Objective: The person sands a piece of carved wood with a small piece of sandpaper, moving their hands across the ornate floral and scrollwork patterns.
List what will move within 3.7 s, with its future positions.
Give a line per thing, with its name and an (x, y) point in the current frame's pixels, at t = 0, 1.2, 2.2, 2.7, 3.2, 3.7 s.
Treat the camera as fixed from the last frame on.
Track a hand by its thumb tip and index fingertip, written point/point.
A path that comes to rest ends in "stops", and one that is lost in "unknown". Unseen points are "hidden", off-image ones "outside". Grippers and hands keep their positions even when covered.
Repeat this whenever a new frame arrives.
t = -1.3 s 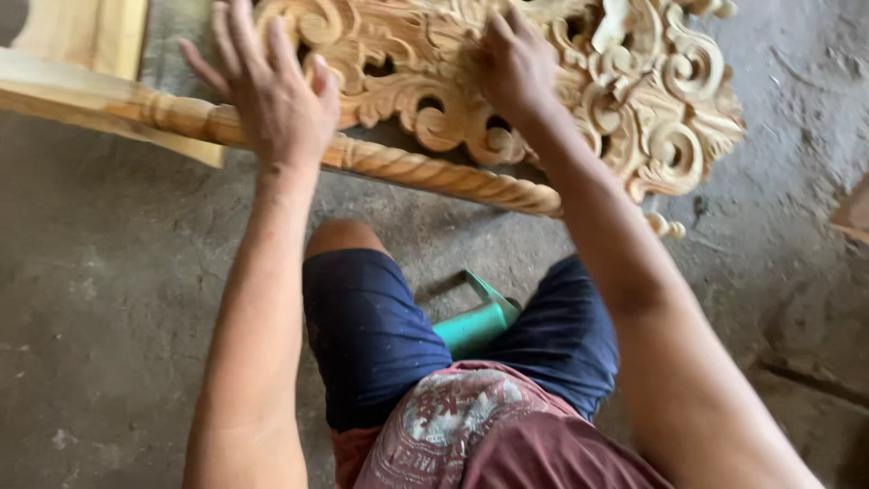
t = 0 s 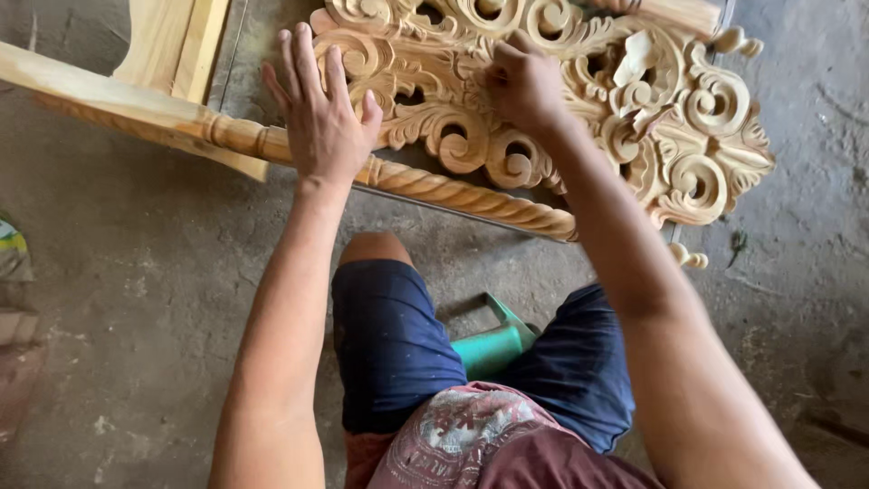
small folded brown sandpaper piece: (494, 75) (562, 116) (491, 84) (456, 90) (442, 117) hidden
left hand: (366, 95)/(331, 53) (339, 80)/(305, 41) (494, 79)/(474, 105) (467, 99)/(470, 82) (455, 100)/(444, 96) (485, 98)/(477, 75)
right hand: (500, 72)/(503, 77) (553, 116)/(563, 121) (564, 126)/(594, 90) (554, 132)/(585, 98) (550, 134)/(582, 100) (544, 128)/(578, 94)

